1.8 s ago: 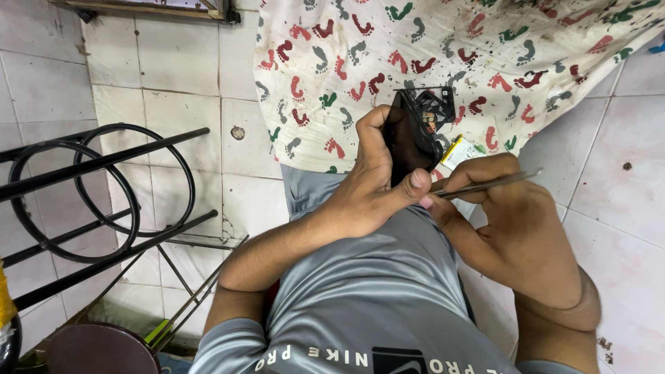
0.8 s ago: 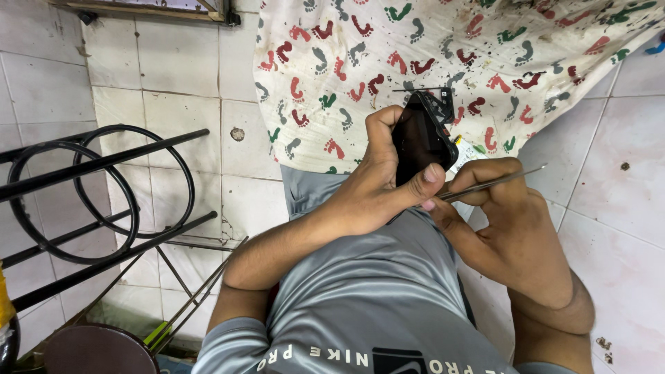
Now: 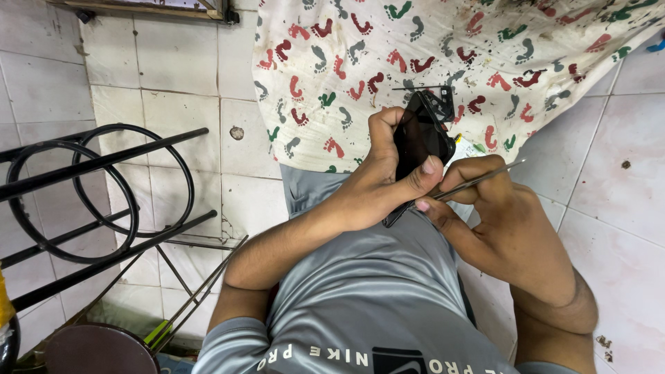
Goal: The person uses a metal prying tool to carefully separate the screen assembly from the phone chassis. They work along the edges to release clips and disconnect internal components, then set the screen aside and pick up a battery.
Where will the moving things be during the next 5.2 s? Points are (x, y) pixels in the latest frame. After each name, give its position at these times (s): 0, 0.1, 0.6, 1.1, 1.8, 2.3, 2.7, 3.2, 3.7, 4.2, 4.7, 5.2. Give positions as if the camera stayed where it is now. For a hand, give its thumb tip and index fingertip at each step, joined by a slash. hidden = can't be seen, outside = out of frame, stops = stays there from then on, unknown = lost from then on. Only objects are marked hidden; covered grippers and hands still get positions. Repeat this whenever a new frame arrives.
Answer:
black smartphone with open back: (420, 156) (420, 156) (418, 157) (419, 160) (408, 205) (404, 214) (404, 214) (406, 210) (405, 209) (397, 186) (395, 179) (392, 165)
metal tweezers prying tool: (477, 180) (475, 179) (470, 177) (467, 180) (431, 174) (421, 184) (420, 191) (428, 190) (431, 196) (428, 204) (425, 211) (421, 201)
left hand: (432, 168)/(412, 121) (432, 164)/(412, 122) (431, 160)/(412, 125) (425, 147)/(413, 130) (415, 152)/(441, 155) (410, 159)/(438, 181) (412, 158)/(446, 183) (411, 159)/(443, 194) (409, 156)/(442, 192) (393, 135)/(414, 154) (391, 135)/(403, 137) (392, 142)/(394, 130)
right hand: (430, 211)/(455, 183) (427, 211)/(452, 183) (428, 208)/(451, 181) (426, 210)/(451, 179) (422, 182)/(427, 180) (412, 192)/(420, 196) (412, 201)/(416, 202) (424, 193)/(416, 199) (437, 190)/(420, 204) (403, 227)/(405, 200) (397, 224)/(415, 206) (402, 210)/(408, 203)

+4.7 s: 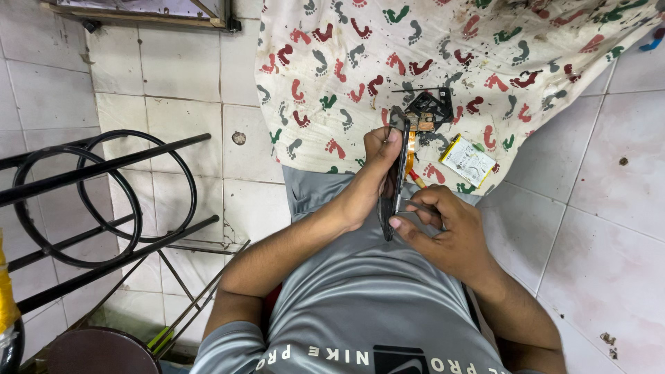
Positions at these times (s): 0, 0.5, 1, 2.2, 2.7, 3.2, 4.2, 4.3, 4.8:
black smartphone with open back: (394, 178) (391, 164) (386, 156) (354, 209) (347, 262) (346, 257) (405, 230) (393, 229) (386, 233)
metal tweezers prying tool: (424, 209) (420, 199) (414, 204) (400, 255) (408, 293) (410, 289) (482, 215) (453, 191) (507, 248)
left hand: (390, 134)/(402, 137) (391, 140)/(393, 130) (382, 147)/(373, 119) (326, 223)/(357, 163) (392, 262)/(357, 218) (376, 261)/(352, 216) (369, 279)/(392, 219) (402, 235)/(407, 177) (397, 221)/(413, 174)
right hand: (397, 222)/(415, 205) (401, 208)/(407, 202) (404, 203)/(409, 195) (382, 239)/(389, 230) (391, 254)/(395, 250) (390, 256)/(397, 249) (444, 202)/(435, 170) (433, 211)/(425, 178) (536, 241)/(456, 217)

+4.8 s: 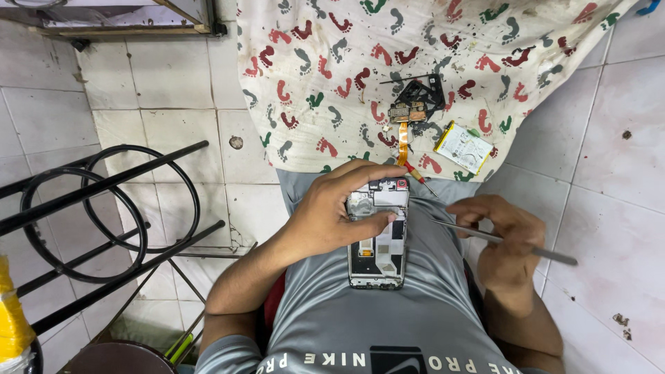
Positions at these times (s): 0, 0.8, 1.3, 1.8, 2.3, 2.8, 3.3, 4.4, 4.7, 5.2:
metal tweezers prying tool: (502, 240) (442, 248) (427, 254) (419, 253) (419, 251) (432, 256) (419, 254) (412, 253) (414, 253) (419, 255)
left hand: (388, 220)/(401, 171) (385, 215)/(389, 158) (389, 212)/(389, 166) (390, 212)/(391, 169) (394, 212)/(392, 170) (392, 217)/(391, 165) stops
right hand: (530, 233)/(450, 210) (416, 231)/(438, 213) (406, 237)/(436, 238) (402, 235)/(430, 245) (403, 234)/(431, 244) (413, 235)/(452, 235) (401, 235)/(437, 251) (395, 235)/(402, 229) (397, 238)/(399, 227) (400, 240)/(415, 237)

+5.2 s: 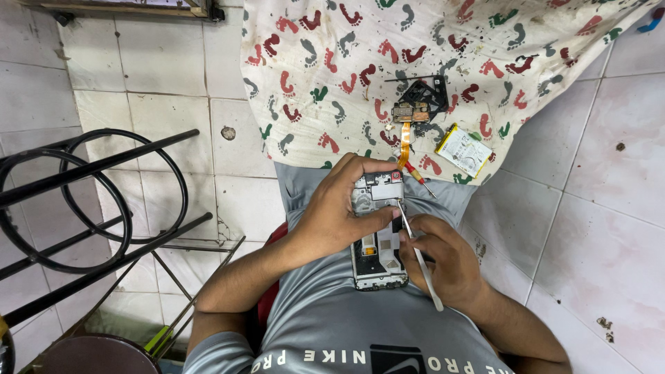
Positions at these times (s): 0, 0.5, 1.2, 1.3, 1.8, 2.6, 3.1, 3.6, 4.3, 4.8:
metal tweezers prying tool: (420, 256) (417, 256) (419, 256) (420, 256) (421, 255) (425, 257) (453, 160) (477, 166) (466, 143) (520, 178)
left hand: (394, 214)/(394, 164) (393, 212)/(393, 166) (394, 211)/(389, 167) (394, 212)/(390, 168) (396, 212)/(392, 165) (394, 216)/(392, 163) (393, 213)/(388, 164) (393, 214)/(389, 162) (393, 214)/(389, 166) (361, 193)/(408, 169)
right hand: (400, 240)/(417, 238) (407, 236)/(403, 224) (405, 235)/(404, 226) (408, 234)/(405, 223) (408, 233)/(408, 223) (412, 231)/(413, 220) (461, 147)/(439, 120) (465, 146)/(447, 102) (496, 105)/(430, 101) (580, 149)/(478, 163)

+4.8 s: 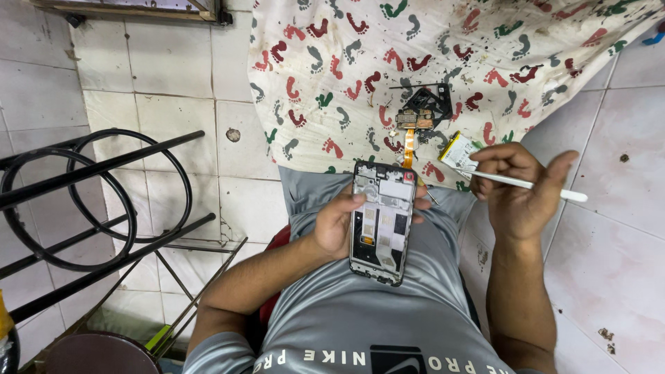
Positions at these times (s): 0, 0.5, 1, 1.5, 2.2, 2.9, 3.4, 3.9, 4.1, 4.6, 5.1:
black smartphone with open back: (381, 222) (388, 206) (390, 200) (389, 198) (394, 197) (394, 198) (401, 201) (402, 203) (405, 204) (412, 226) (413, 233)
metal tweezers prying tool: (519, 183) (453, 258) (462, 262) (461, 269) (441, 260) (462, 273) (475, 275) (485, 275) (480, 275) (471, 282) (474, 290)
left hand: (364, 194)/(410, 172) (347, 165)/(405, 154) (360, 190)/(374, 120) (374, 194)/(369, 121) (366, 184)/(378, 131) (391, 200)/(372, 135) (394, 193)/(380, 136) (399, 192)/(385, 141) (397, 186)/(386, 142) (394, 180)/(407, 161) (407, 191)/(414, 173)
right hand: (579, 155)/(479, 168) (431, 254)/(433, 233) (443, 254)/(460, 230) (435, 256)/(489, 229) (422, 250)/(476, 253) (436, 257)/(493, 252) (431, 236)/(447, 234) (435, 235)/(488, 231) (443, 234)/(462, 245) (414, 267)/(457, 259) (429, 292)/(439, 244)

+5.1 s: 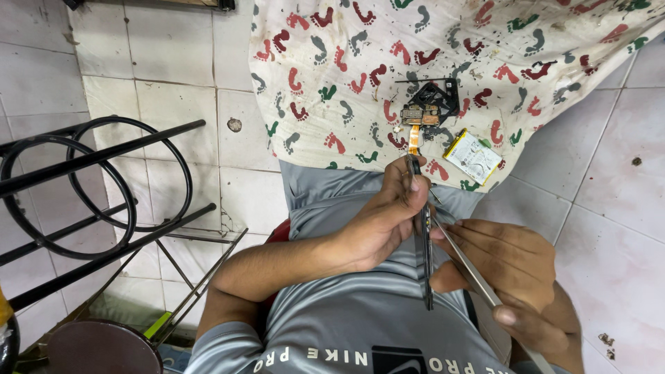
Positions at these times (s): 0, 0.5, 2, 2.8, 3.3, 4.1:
black smartphone with open back: (422, 229) (419, 237) (413, 242) (413, 244) (415, 240) (395, 203)
metal tweezers prying tool: (486, 291) (499, 290) (436, 288) (453, 293) (486, 243) (462, 245)
left hand: (418, 185)/(425, 166) (425, 188)/(427, 183) (417, 194)/(422, 190) (407, 199)/(417, 187) (405, 204)/(415, 176) (423, 226)/(384, 158)
right hand: (437, 291)/(451, 242) (447, 274)/(482, 273) (415, 282)/(431, 285) (422, 299)/(454, 298) (454, 238)/(479, 246) (421, 237)/(426, 221)

